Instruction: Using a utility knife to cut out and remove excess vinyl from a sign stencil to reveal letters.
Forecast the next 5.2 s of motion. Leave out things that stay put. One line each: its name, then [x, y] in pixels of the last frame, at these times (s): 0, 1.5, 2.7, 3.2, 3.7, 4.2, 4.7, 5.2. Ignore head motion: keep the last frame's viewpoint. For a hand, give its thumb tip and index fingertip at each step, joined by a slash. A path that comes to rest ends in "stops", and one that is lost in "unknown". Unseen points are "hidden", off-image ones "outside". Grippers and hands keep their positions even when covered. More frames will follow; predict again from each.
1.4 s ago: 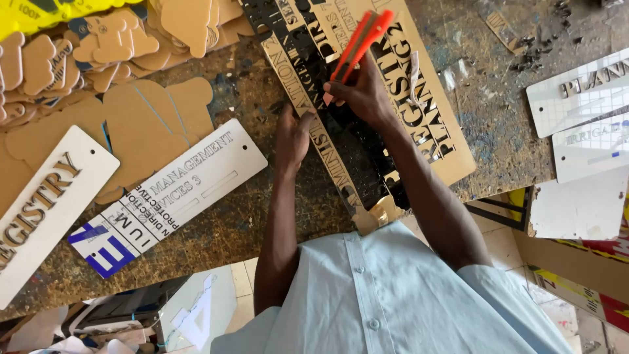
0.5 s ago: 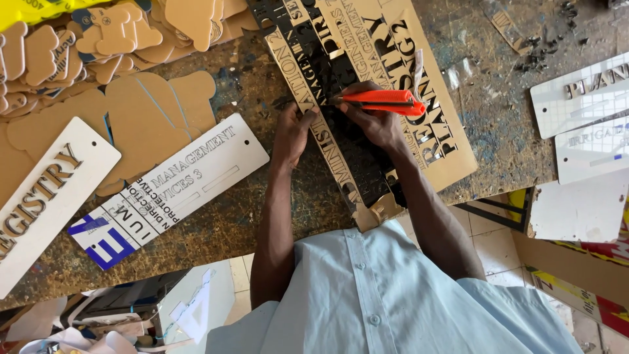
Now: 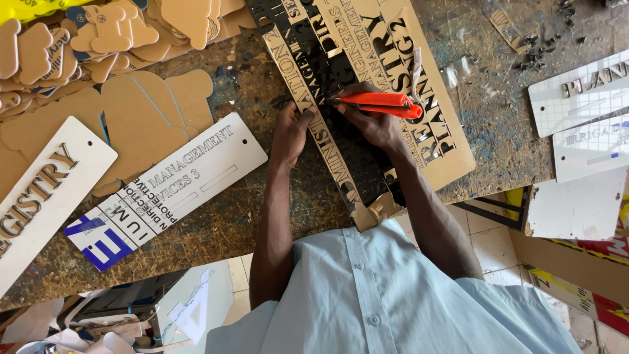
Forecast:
orange utility knife: [377, 103] [370, 86] [360, 104] [358, 103] [357, 113] [366, 95] [358, 107] [356, 107]
left hand: [311, 107]/[312, 96] [315, 101]/[314, 92] [314, 110]/[307, 98] [315, 107]/[312, 104] [326, 102]/[296, 86] stops
right hand: [336, 105]/[338, 94] [327, 93]/[329, 80] [322, 102]/[324, 88] [319, 101]/[326, 88] [319, 106]/[327, 94] [324, 95]/[332, 88] [322, 102]/[328, 93] [322, 105]/[324, 96]

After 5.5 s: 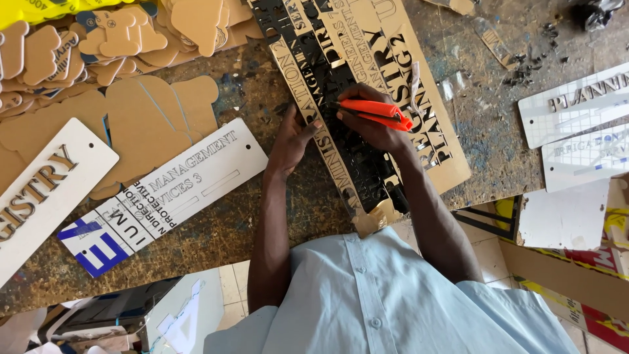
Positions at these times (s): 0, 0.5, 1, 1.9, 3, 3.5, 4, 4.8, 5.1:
orange utility knife: [372, 112] [373, 97] [370, 91] [372, 105] [359, 86] [359, 88] [351, 89] [373, 88] [370, 82]
left hand: [327, 115]/[296, 94] [318, 105]/[292, 99] [319, 99]/[290, 97] [321, 99]/[290, 95] [325, 100]/[303, 94] [327, 101]/[304, 94] [319, 108]/[311, 93] [312, 98]/[308, 97] [317, 79]/[284, 76]
right hand: [337, 113]/[337, 98] [328, 96]/[331, 91] [328, 91]/[332, 86] [334, 98]/[335, 91] [318, 91]/[326, 92] [322, 85]/[330, 90] [314, 88]/[326, 94] [332, 80]/[335, 80] [329, 76]/[333, 77]

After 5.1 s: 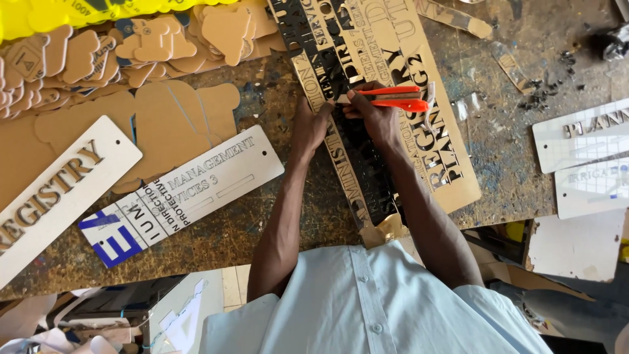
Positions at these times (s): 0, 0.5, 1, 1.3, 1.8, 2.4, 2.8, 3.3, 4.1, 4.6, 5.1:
orange utility knife: [387, 98] [380, 103] [380, 118] [372, 124] [374, 105] [371, 106] [366, 102] [368, 100] [376, 99] [377, 98] [383, 95]
right hand: [348, 90]/[351, 91] [344, 95]/[346, 93] [347, 103]/[347, 99] [344, 106]/[343, 101] [339, 96]/[343, 97] [336, 99]/[340, 100] [337, 98]/[341, 100] [332, 96]/[339, 97] [337, 96]/[341, 98] [338, 95]/[342, 96] [341, 88]/[345, 89]

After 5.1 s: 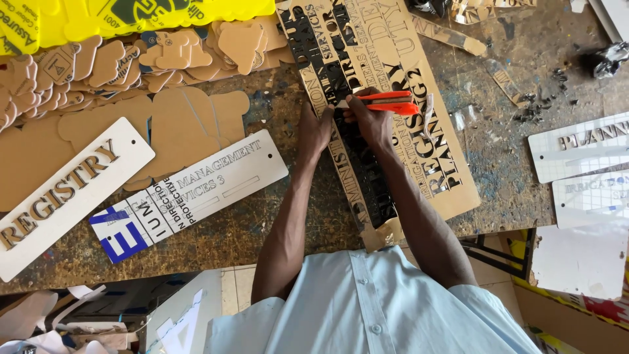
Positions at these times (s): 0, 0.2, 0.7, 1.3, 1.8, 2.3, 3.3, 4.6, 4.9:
orange utility knife: [384, 102] [381, 103] [386, 103] [378, 99] [376, 100] [373, 106] [369, 109] [368, 103] [371, 93]
left hand: [332, 99]/[307, 97] [332, 100]/[307, 99] [329, 103]/[327, 107] [321, 95]/[316, 105] [324, 94]/[315, 97] [324, 98]/[309, 100] [316, 101]/[318, 109] [321, 106]/[316, 104] [322, 107]/[309, 99]
right hand: [345, 96]/[348, 97] [344, 99]/[347, 100] [349, 93]/[351, 94] [339, 89]/[341, 89] [339, 91]/[341, 91] [340, 97]/[340, 94] [332, 96]/[335, 93] [327, 101]/[330, 96] [326, 96]/[328, 90]

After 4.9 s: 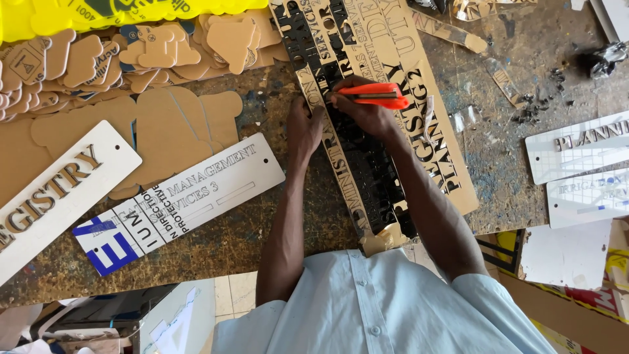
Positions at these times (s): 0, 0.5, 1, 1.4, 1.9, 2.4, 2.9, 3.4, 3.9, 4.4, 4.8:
orange utility knife: [371, 95] [374, 93] [371, 92] [375, 89] [366, 109] [354, 125] [367, 103] [357, 105] [365, 119] [353, 122] [363, 105]
left hand: [318, 106]/[304, 97] [318, 106]/[306, 98] [320, 103]/[302, 95] [318, 106]/[301, 98] [316, 100]/[314, 103] [314, 100]/[316, 105] [315, 98]/[316, 99] [315, 100]/[315, 98] [316, 101]/[310, 96] [314, 104]/[312, 101] [315, 99]/[319, 97]
right hand: [325, 98]/[326, 91] [336, 105]/[333, 94] [335, 105]/[333, 99] [334, 97]/[333, 87] [325, 97]/[330, 91] [328, 104]/[329, 99] [329, 94]/[331, 92] [325, 94]/[326, 94] [329, 97]/[334, 91] [321, 100]/[323, 96] [322, 96]/[325, 94]

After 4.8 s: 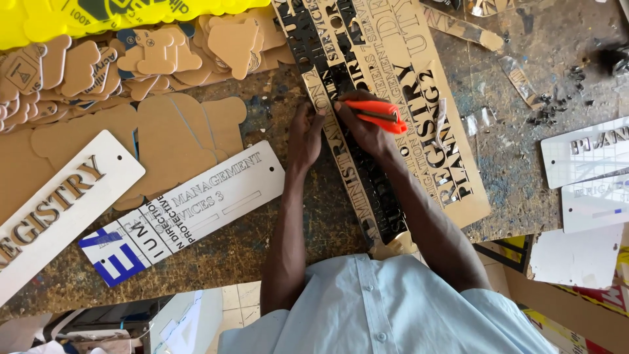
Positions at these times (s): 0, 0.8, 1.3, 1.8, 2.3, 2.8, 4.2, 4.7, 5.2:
orange utility knife: [374, 114] [382, 107] [378, 108] [382, 102] [391, 100] [385, 97] [380, 103] [379, 88] [382, 84]
left hand: [324, 107]/[327, 103] [324, 111]/[326, 103] [323, 110]/[327, 102] [325, 111]/[324, 95] [325, 102]/[312, 95] [330, 96]/[320, 104] [319, 100]/[319, 108] [322, 101]/[313, 89] [323, 101]/[320, 107]
right hand: [331, 105]/[335, 102] [342, 98]/[347, 99] [339, 98]/[342, 98] [342, 94]/[346, 96] [348, 87]/[350, 89] [343, 89]/[346, 88] [341, 98]/[346, 81] [344, 98]/[339, 89] [346, 101]/[338, 93]

